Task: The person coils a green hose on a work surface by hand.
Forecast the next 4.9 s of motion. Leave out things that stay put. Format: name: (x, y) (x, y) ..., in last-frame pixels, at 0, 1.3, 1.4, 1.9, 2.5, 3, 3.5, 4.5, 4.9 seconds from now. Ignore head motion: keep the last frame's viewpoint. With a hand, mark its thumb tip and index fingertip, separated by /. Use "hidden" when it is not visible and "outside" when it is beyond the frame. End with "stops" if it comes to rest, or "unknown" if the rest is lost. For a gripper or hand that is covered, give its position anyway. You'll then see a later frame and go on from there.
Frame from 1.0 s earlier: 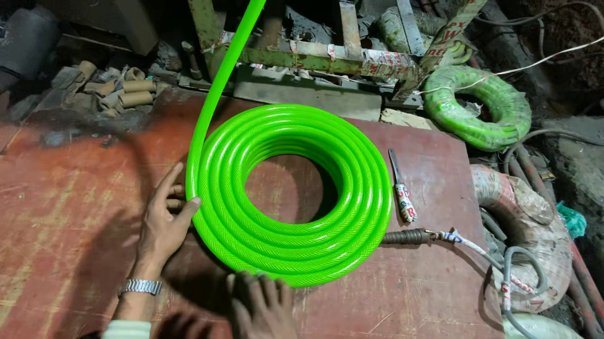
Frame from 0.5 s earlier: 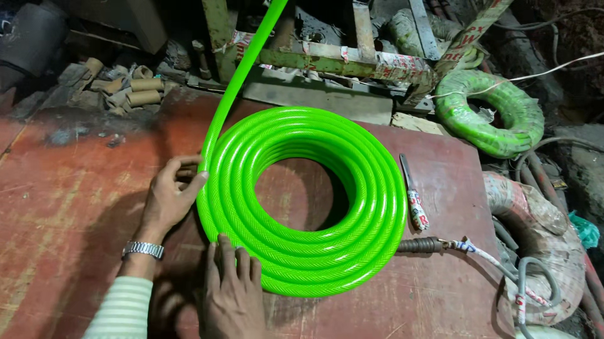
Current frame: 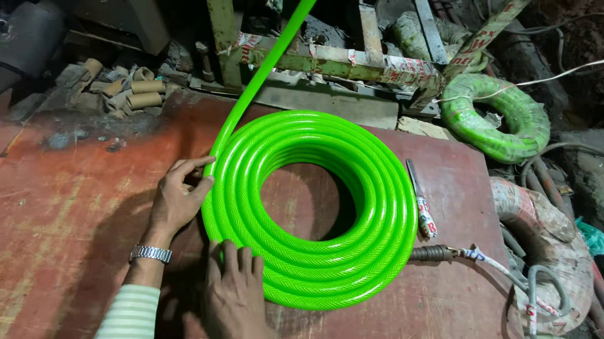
bright green braided hose: (308, 137) (301, 132) (302, 131) (303, 132) (306, 135) (308, 134) (308, 136) (317, 133) (319, 134)
left hand: (209, 179)/(213, 159) (213, 161)/(221, 148) (213, 162)/(219, 141) (212, 161)/(217, 143) (212, 162)/(221, 144) (214, 163)/(223, 144) (196, 153)/(203, 141) (210, 164)/(212, 147) (210, 167)/(211, 152)
right hand: (190, 303)/(213, 242) (308, 33)/(337, 21) outside (382, 15)/(384, 25) (407, 82)/(412, 80) (400, 101)/(404, 97) (398, 116)/(405, 110) (469, 116)/(479, 103) (472, 137)/(482, 124)

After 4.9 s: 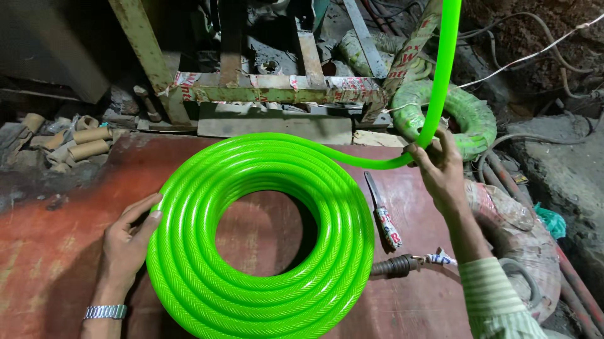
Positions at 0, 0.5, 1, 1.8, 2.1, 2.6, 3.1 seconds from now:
left hand: (157, 214)/(159, 198) (138, 214)/(142, 201) (108, 241)/(113, 229) (116, 268)/(122, 254) (119, 274)/(127, 260) (112, 279)/(121, 262) (295, 312)/(296, 293)
right hand: (413, 148)/(421, 135) (398, 170)/(409, 162) (392, 196)/(393, 189) (382, 221)/(386, 210) (377, 228)/(384, 212) (379, 234)/(382, 220) (354, 247)/(370, 215)

